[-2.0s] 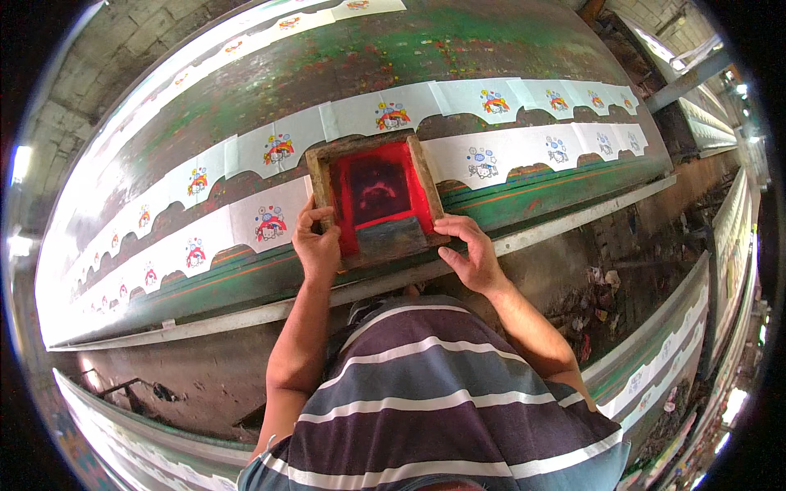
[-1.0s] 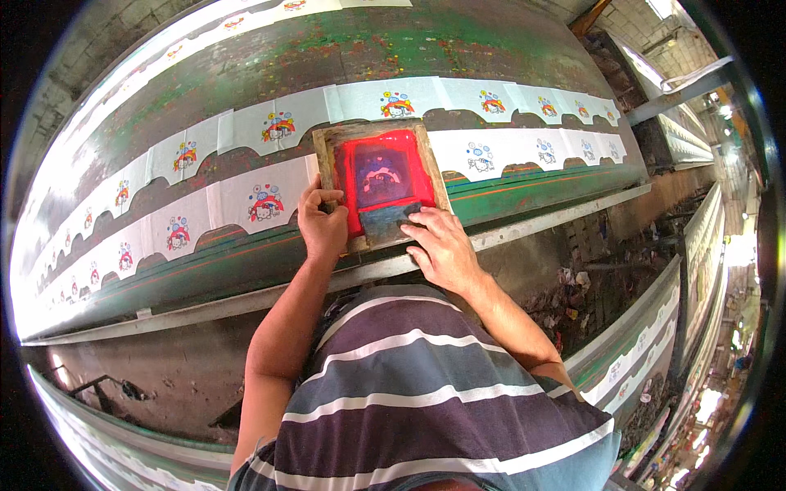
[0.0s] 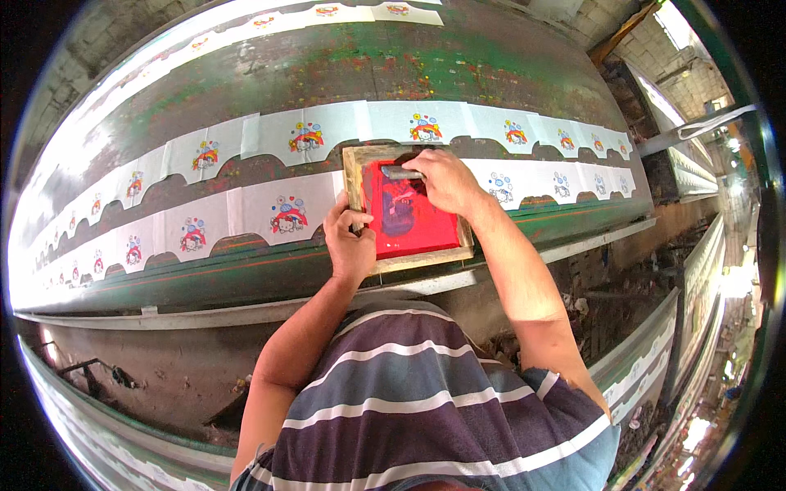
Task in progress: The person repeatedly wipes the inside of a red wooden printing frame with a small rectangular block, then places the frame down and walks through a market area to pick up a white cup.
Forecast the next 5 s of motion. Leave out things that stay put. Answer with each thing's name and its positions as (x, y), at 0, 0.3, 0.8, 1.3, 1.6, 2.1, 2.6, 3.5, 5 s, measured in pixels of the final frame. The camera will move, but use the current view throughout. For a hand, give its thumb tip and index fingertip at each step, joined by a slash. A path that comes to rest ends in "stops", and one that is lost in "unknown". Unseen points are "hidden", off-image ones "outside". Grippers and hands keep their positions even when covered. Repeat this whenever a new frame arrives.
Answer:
wooden screen-printing frame with red ink: (407, 206) (404, 207) (407, 204) (492, 194) (493, 194) (496, 196) (480, 197) (489, 203) (556, 193)
small dark rectangular squeegee block: (407, 172) (408, 229) (418, 248) (498, 233) (497, 232) (502, 233) (506, 221) (508, 231) (561, 224)
left hand: (363, 230)/(368, 220) (361, 232)/(366, 221) (355, 228)/(360, 216) (443, 212)/(452, 200) (439, 215)/(443, 201) (439, 216)/(443, 202) (444, 219)/(448, 210) (453, 228)/(461, 221) (511, 211)/(516, 200)
right hand: (429, 178)/(409, 166) (431, 241)/(412, 224) (446, 258)/(447, 236) (532, 238)/(534, 222) (537, 239)/(539, 223) (539, 243)/(540, 229) (521, 222)/(510, 214) (521, 241)/(510, 231) (593, 231)/(596, 219)

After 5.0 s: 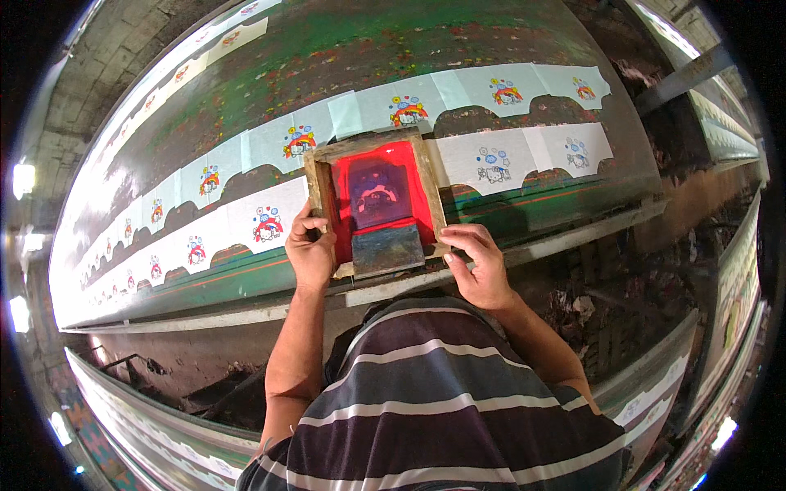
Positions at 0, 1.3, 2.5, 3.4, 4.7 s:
wooden screen-printing frame with red ink: (376, 203) (385, 202) (487, 176) (481, 179) (489, 178)
small dark rectangular squeegee block: (387, 248) (379, 171) (502, 221) (505, 215) (504, 222)
left hand: (330, 233)/(323, 222) (343, 236)/(342, 226) (436, 204)/(439, 195) (439, 208)/(437, 196) (445, 210)/(451, 200)
right hand: (448, 256)/(442, 239) (405, 181)/(384, 169) (541, 226)/(543, 205) (519, 236)/(508, 220) (516, 240)/(503, 224)

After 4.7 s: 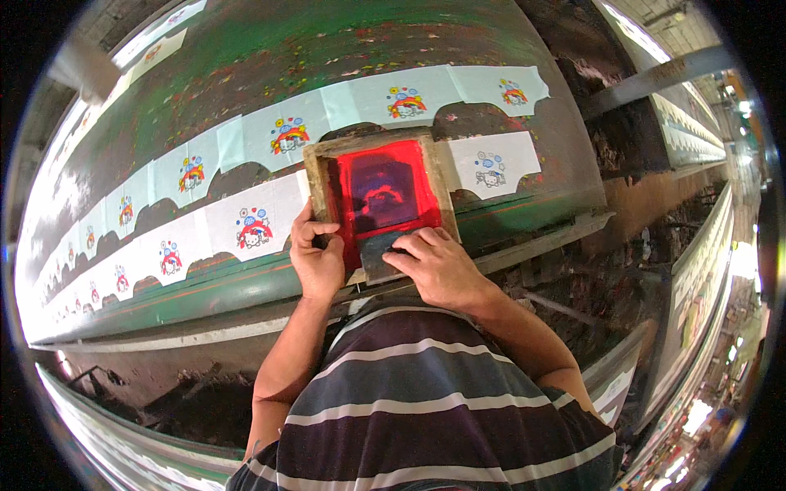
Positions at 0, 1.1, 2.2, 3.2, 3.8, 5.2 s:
wooden screen-printing frame with red ink: (381, 203) (485, 182) (481, 182) (481, 178) (440, 175) (658, 200)
small dark rectangular squeegee block: (392, 254) (496, 225) (489, 158) (497, 221) (441, 215) (641, 210)
left hand: (333, 238)/(336, 230) (430, 208)/(432, 198) (436, 208)/(441, 199) (421, 206)/(423, 186) (398, 198)/(393, 173) (652, 178)/(654, 170)
right hand: (405, 273)/(389, 256) (540, 229)/(542, 211) (513, 157)/(495, 150) (507, 253)/(499, 233) (560, 267)/(565, 255) (633, 353)/(642, 347)

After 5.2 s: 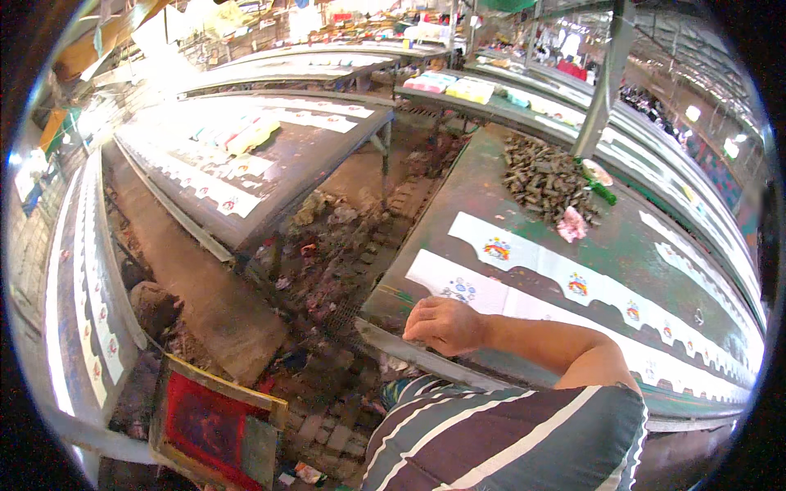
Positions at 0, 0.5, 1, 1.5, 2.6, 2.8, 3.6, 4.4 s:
wooden screen-printing frame with red ink: (217, 430) (265, 366) (326, 256) (372, 263) (452, 309) stops
small dark rectangular squeegee block: (259, 450) (301, 405) (340, 309) (370, 313) (443, 347) (445, 338) (446, 329) (467, 283)
left hand: (224, 477)/(211, 475) (245, 425)/(234, 419) (273, 310)/(256, 291) (318, 278)/(314, 256) (408, 303)/(409, 297) (408, 302)/(408, 297) (407, 305)/(407, 300) (410, 307)/(412, 303)
right hand: (422, 340)/(410, 339) (512, 336)/(504, 332) (576, 323)/(574, 317) (471, 370)/(468, 353) (493, 377)/(495, 367) (473, 375)/(479, 368) (450, 354)/(448, 332) (482, 298)/(473, 282)

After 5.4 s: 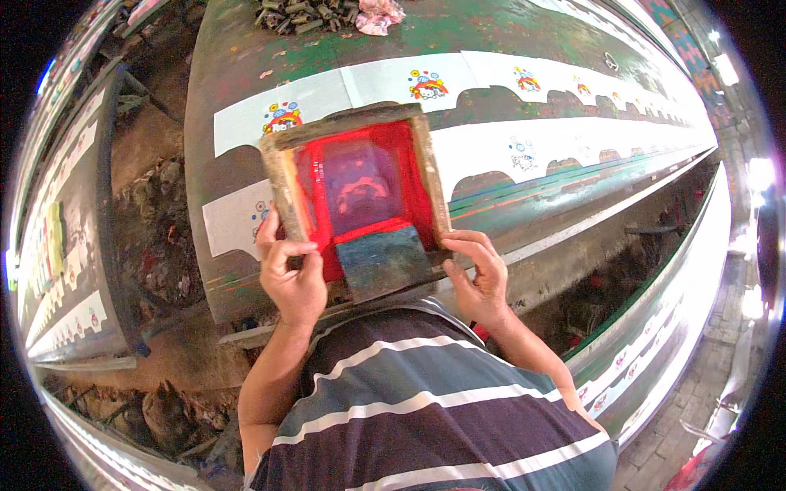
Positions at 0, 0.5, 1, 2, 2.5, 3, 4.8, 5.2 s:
wooden screen-printing frame with red ink: (359, 200) (424, 188) (426, 190) (417, 183) (419, 180) (388, 203) hidden hidden
small dark rectangular squeegee block: (384, 261) (439, 244) (437, 243) (406, 147) (437, 228) hidden hidden hidden
left hand: (306, 249)/(309, 251) (363, 231)/(363, 230) (361, 234)/(358, 226) (367, 222)/(366, 222) (373, 221)/(369, 215) (157, 305)/(162, 292) (104, 198)/(90, 201) (97, 100)/(92, 99)
right hand: (446, 263)/(445, 241) (496, 251)/(496, 231) (497, 250)/(497, 232) (444, 153)/(422, 143) (463, 252)/(440, 234) (330, 251)/(313, 241) (131, 77)/(125, 81) (135, 47)/(127, 56)

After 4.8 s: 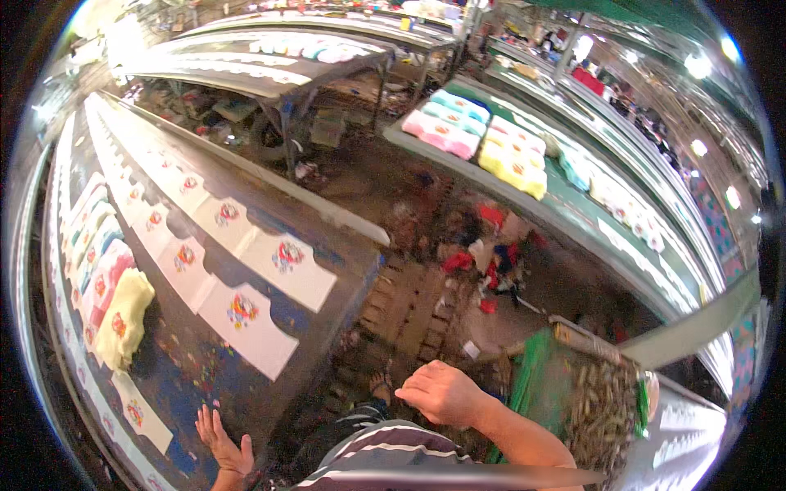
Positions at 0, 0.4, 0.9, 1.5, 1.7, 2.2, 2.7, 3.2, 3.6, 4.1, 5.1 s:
left hand: (248, 431)/(219, 407) (321, 308)/(315, 293) (410, 185)/(410, 177) (363, 131)/(363, 124) (351, 117)/(353, 111) (386, 95)/(392, 91) (380, 64)/(383, 61) (407, 54)/(407, 51) (443, 49)/(443, 47) (452, 45)/(454, 45) (463, 46)/(463, 46)
right hand: (416, 415)/(404, 405) (434, 303)/(414, 299) (466, 194)/(451, 192) (430, 123)/(425, 122) (397, 110)/(391, 107) (392, 122)/(388, 122) (415, 77)/(413, 73) (433, 66)/(431, 65) (457, 81)/(457, 81) (477, 58)/(478, 60) (501, 65)/(499, 67)

